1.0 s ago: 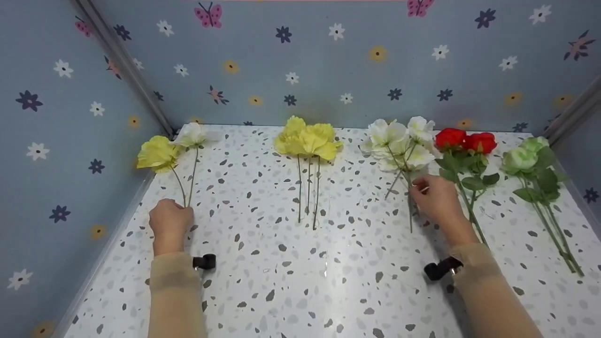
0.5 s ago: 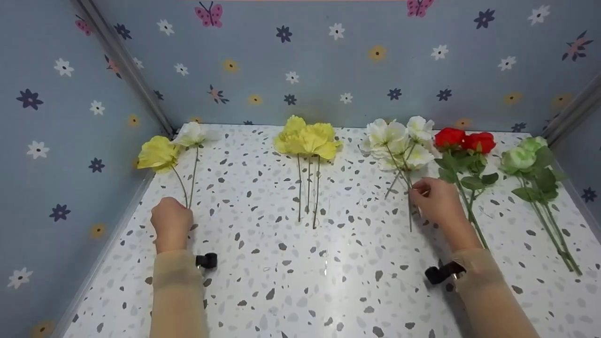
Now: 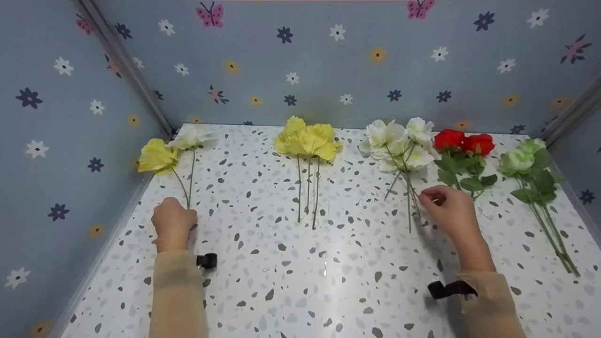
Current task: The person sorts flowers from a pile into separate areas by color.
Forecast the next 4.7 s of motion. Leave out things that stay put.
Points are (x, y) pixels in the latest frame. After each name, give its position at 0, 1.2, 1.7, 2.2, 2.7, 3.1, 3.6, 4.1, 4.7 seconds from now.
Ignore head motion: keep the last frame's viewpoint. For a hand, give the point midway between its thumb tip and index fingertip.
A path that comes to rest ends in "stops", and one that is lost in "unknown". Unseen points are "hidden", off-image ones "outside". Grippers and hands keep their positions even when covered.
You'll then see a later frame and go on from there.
white flower with thin stem: (193, 146) (379, 126) (371, 126) (370, 125) (383, 109) (412, 104) (404, 124) stops
left hand: (182, 211) (340, 233) (348, 239) (351, 237) (336, 225) (239, 184) (174, 196) (194, 209) (192, 206)
right hand: (414, 191) (352, 195) (351, 200) (351, 201) (367, 191) (401, 165) (401, 173) (402, 179) (410, 181)

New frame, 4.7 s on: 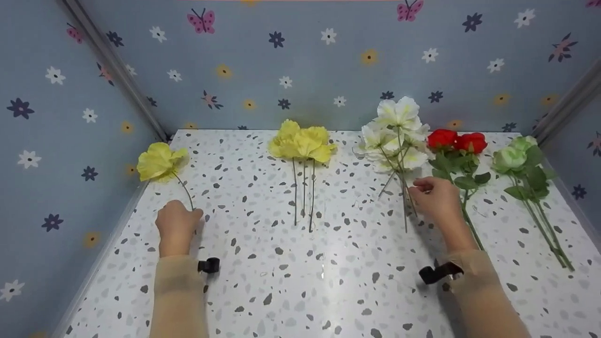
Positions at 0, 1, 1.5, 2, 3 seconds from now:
yellow flower with curved stem: (170, 170) (302, 122) (362, 136) (377, 125) (329, 117)
left hand: (187, 212) (304, 196) (343, 225) (346, 231) (257, 185)
right hand: (405, 182) (357, 194) (344, 203) (357, 194) (319, 168)

